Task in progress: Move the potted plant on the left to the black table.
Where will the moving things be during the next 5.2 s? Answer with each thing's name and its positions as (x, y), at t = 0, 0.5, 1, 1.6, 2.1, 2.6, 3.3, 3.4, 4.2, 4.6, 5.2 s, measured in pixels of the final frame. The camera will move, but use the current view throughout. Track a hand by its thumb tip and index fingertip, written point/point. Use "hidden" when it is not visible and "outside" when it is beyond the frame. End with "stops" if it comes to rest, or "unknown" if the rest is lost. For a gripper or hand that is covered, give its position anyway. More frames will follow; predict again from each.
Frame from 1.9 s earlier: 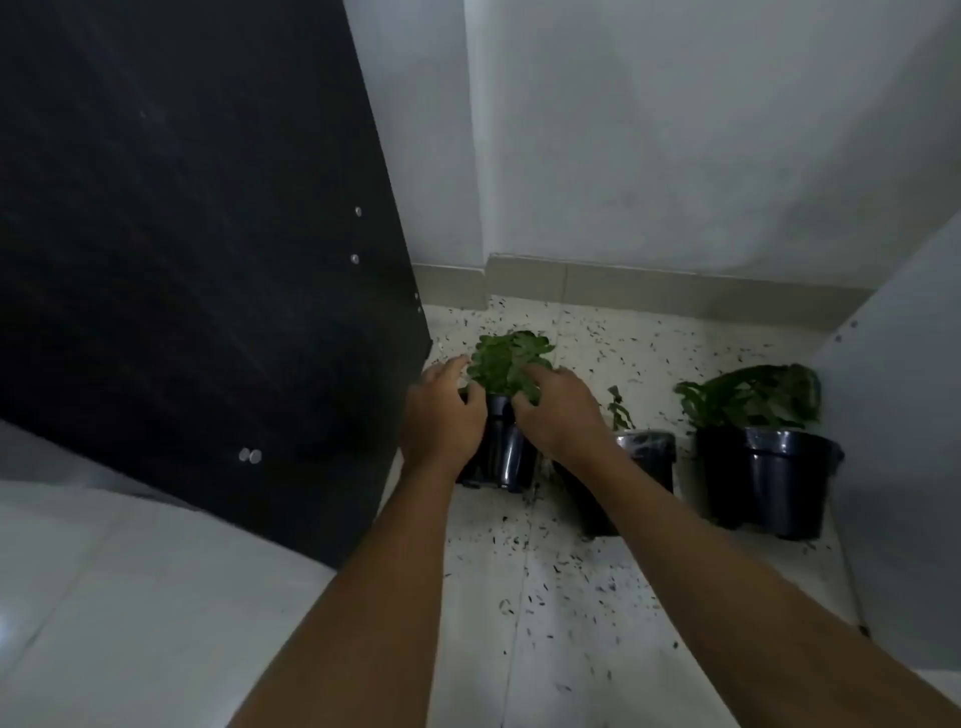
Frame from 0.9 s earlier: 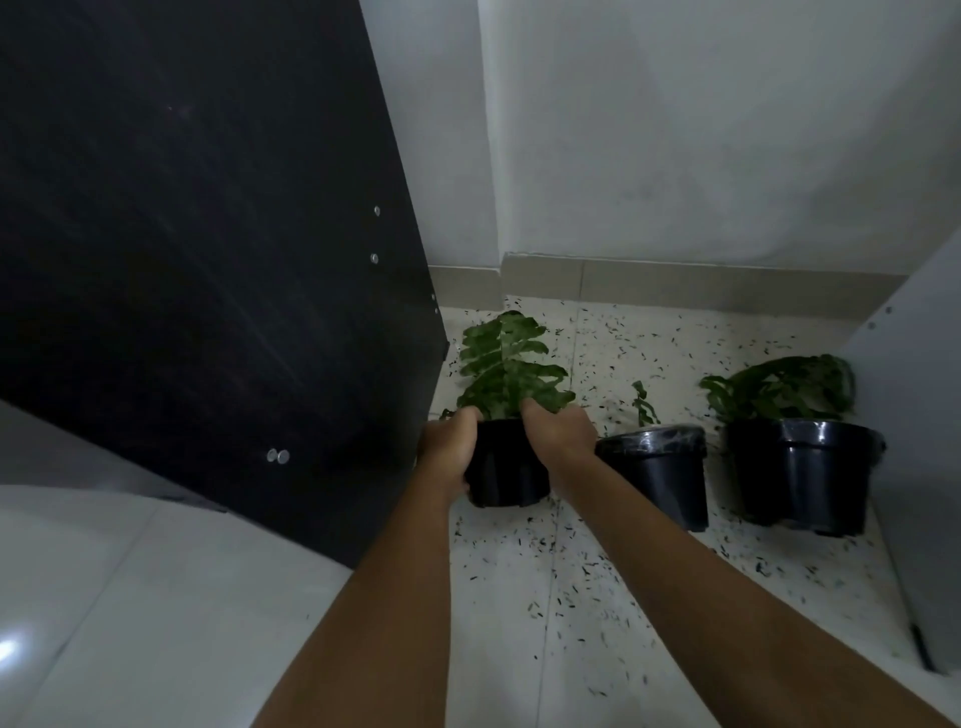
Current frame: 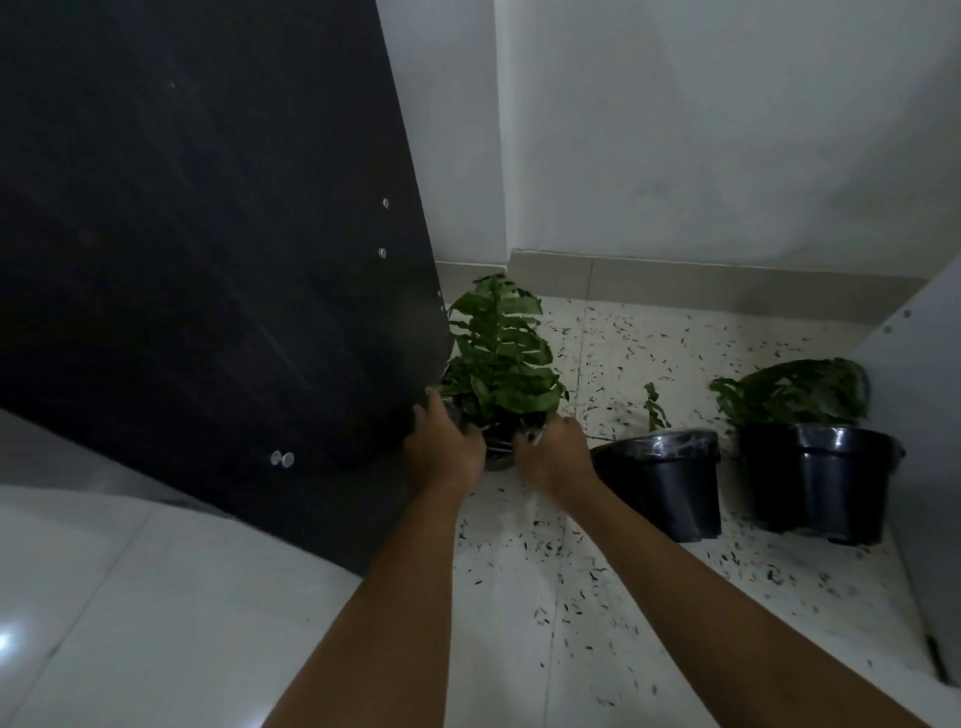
small plant in pot with brown cardboard cover: (665, 477) (665, 477) (665, 477) (693, 484) (674, 412) (647, 412) stops
long fern in pot with black-taped cover: (812, 450) (812, 450) (812, 450) (812, 450) (812, 450) (812, 450) (812, 450) (812, 450) (811, 448) (805, 449) (804, 410)
left hand: (471, 424)/(429, 381) (552, 425)/(532, 382) (642, 423)/(614, 407) (646, 426)/(635, 462) (616, 421)/(595, 406) (603, 436)/(579, 411) (703, 423)/(671, 405) (748, 426)/(710, 425) (823, 420)/(786, 427) (825, 415)/(786, 421) (802, 465)/(742, 415)
right hand: (517, 435)/(534, 427) (619, 432)/(623, 394) (689, 424)/(692, 405) (711, 426)/(719, 451) (705, 421)/(719, 389) (665, 436)/(701, 402) (741, 412)/(743, 405) (783, 414)/(782, 421) (893, 425)/(883, 434) (883, 435)/(893, 446) (861, 470)/(885, 438)

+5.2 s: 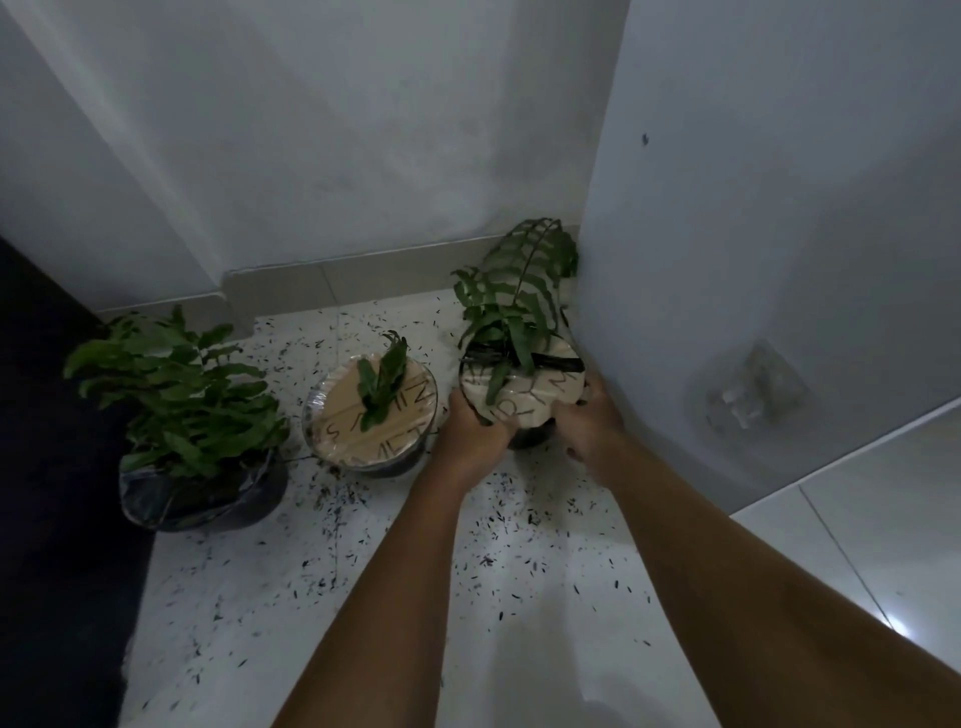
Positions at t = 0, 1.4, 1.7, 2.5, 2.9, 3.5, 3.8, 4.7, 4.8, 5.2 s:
bushy fern in black pot: (195, 444) (195, 444) (195, 444) (199, 444) (204, 448) (162, 320) (248, 284) hidden hidden hidden
long fern in pot with black-taped cover: (521, 362) (497, 371) stops
left hand: (515, 415)/(470, 383) (248, 440)/(236, 383) (152, 477)/(122, 434) (175, 472)/(119, 480) (163, 488)/(146, 480) (116, 372)/(84, 336) (199, 328)/(165, 285) unknown
right hand: (558, 404)/(577, 368) (279, 423)/(302, 371) (149, 460)/(188, 405) (239, 463)/(258, 460) (249, 460)/(256, 450) (225, 331)/(233, 324) (312, 300)/(317, 296) unknown

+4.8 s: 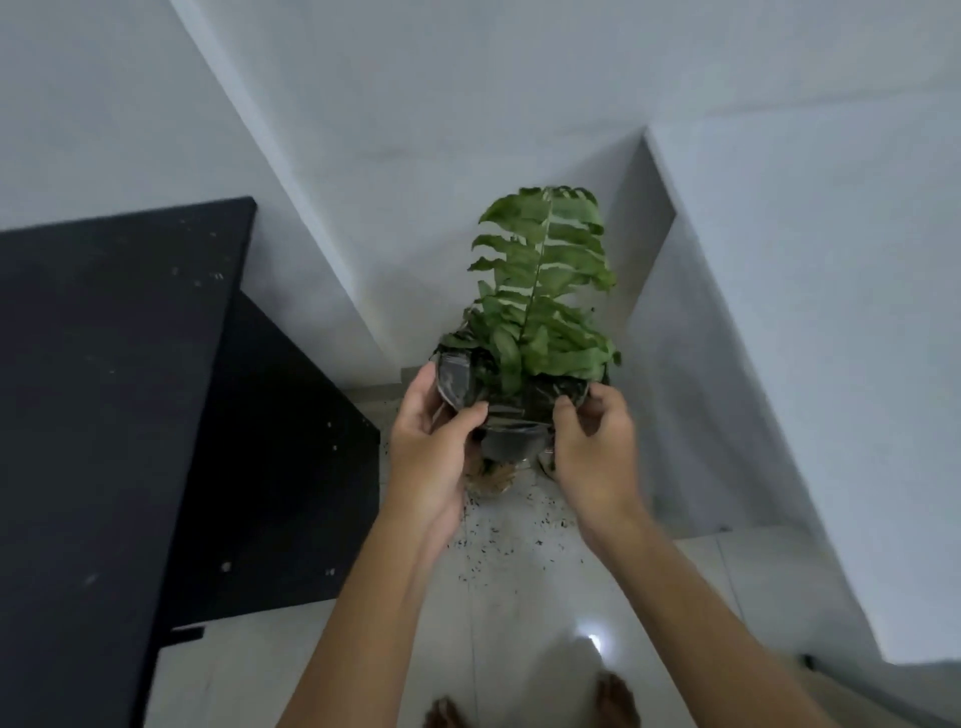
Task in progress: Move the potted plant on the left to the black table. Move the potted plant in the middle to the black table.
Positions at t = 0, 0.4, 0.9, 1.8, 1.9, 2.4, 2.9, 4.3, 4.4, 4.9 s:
bushy fern in black pot: (521, 357) (515, 243) (172, 83) outside outside outside stops
left hand: (489, 414)/(460, 357) (440, 349)/(410, 265) (99, 199)/(70, 122) outside outside outside (133, 468)/(139, 396) (455, 489)/(443, 466) (454, 487)/(442, 470) (461, 467)/(461, 460)
right hand: (561, 391)/(559, 390) (584, 321)/(594, 302) (275, 167)/(303, 154) outside outside outside (176, 439)/(216, 382) (507, 461)/(516, 447) (509, 470)/(519, 458) (512, 471)/(511, 461)

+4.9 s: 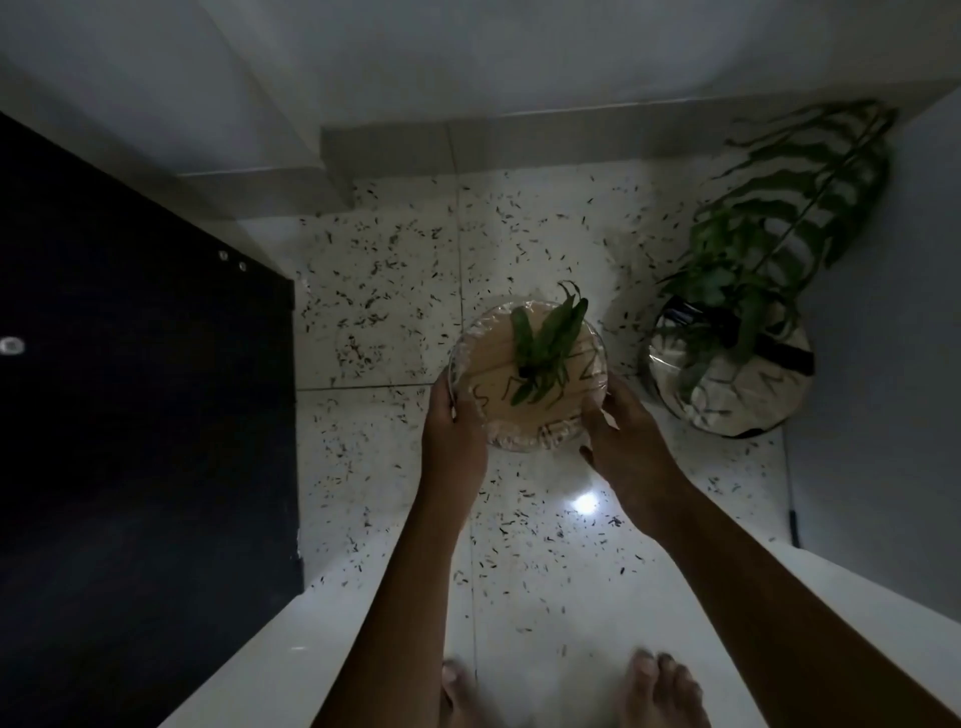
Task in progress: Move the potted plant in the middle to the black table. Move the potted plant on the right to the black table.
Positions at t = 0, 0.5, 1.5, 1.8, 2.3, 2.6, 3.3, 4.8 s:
right hand: (587, 398)/(581, 371) (605, 387)/(594, 349) unknown

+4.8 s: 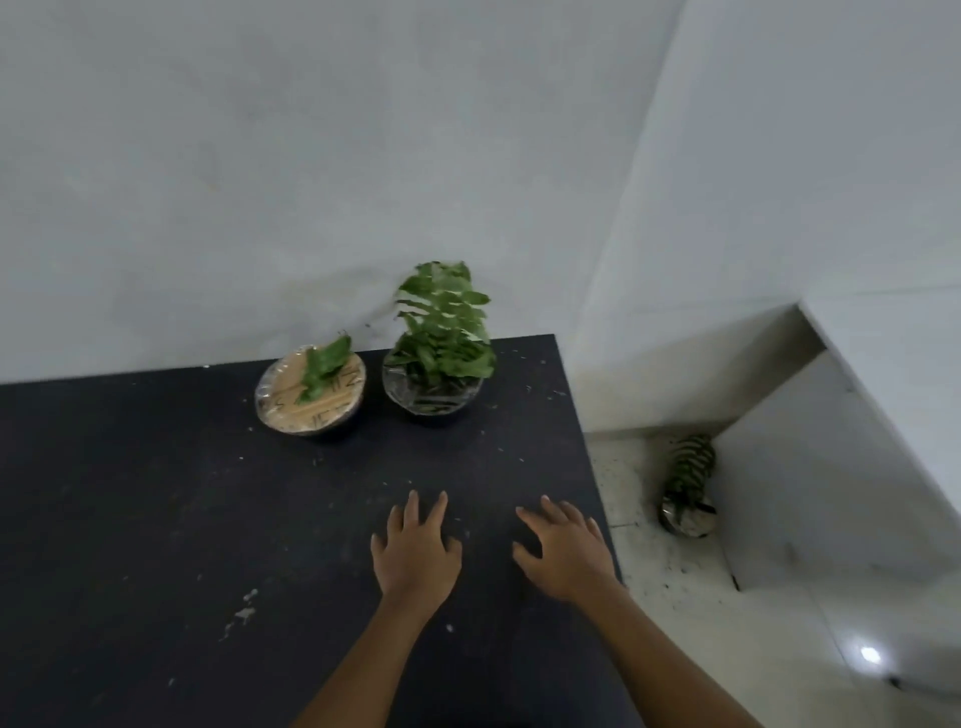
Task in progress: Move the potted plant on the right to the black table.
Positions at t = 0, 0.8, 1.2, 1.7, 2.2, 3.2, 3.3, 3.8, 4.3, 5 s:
long fern in pot with black-taped cover: (689, 498) (689, 498) (689, 498) (689, 498) (689, 498) (712, 484) (720, 480) (802, 516) (871, 571) (553, 690)
left hand: (454, 530)/(441, 485) (790, 544)/(758, 491) (746, 497)/(722, 466) (681, 517)/(665, 501) (672, 509)/(654, 499) (689, 491)/(685, 477) (696, 488)/(687, 473) (784, 537)/(750, 514) (864, 609)/(801, 579) outside
right hand: (513, 539)/(519, 500) (862, 557)/(841, 529) (817, 515)/(804, 498) (730, 518)/(728, 506) (708, 518)/(714, 512) (747, 492)/(740, 495) (757, 490)/(751, 493) (860, 535)/(854, 528) outside/(941, 581) (660, 697)/(639, 669)

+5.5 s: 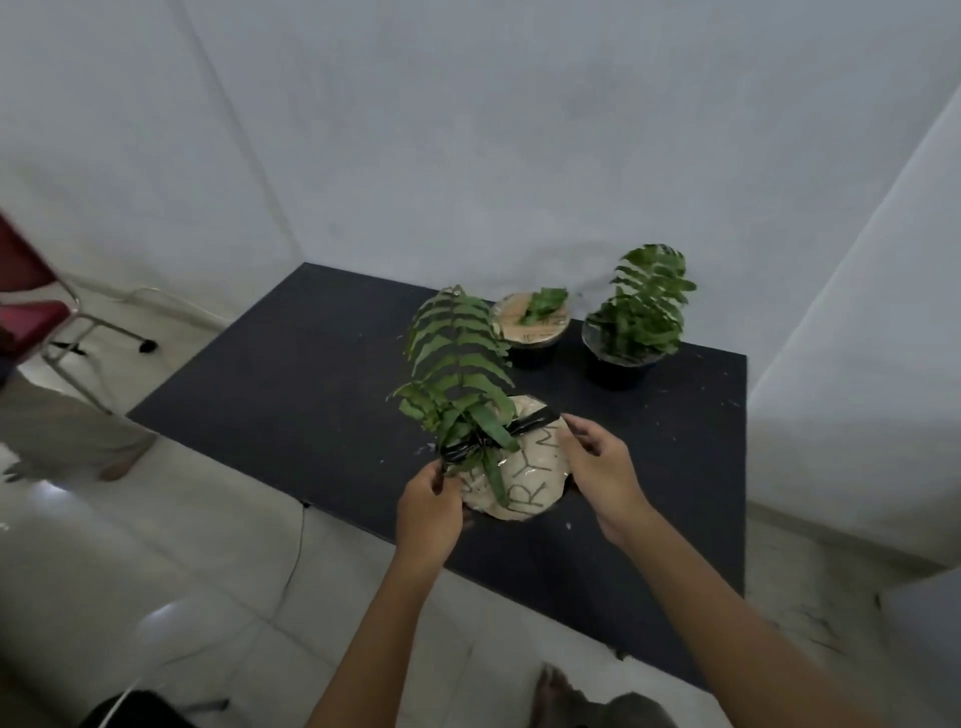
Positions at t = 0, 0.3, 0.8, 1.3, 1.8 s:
long fern in pot with black-taped cover: (497, 440) (448, 380) (427, 340) (436, 312) (444, 304)
left hand: (451, 469)/(463, 461) (417, 422)/(421, 407) (419, 377)/(413, 369) (418, 327)/(412, 337) (421, 321)/(418, 322)
right hand: (558, 425)/(555, 418) (493, 393)/(502, 399) (459, 354)/(459, 356) (455, 321)/(471, 332) (456, 321)/(478, 332)

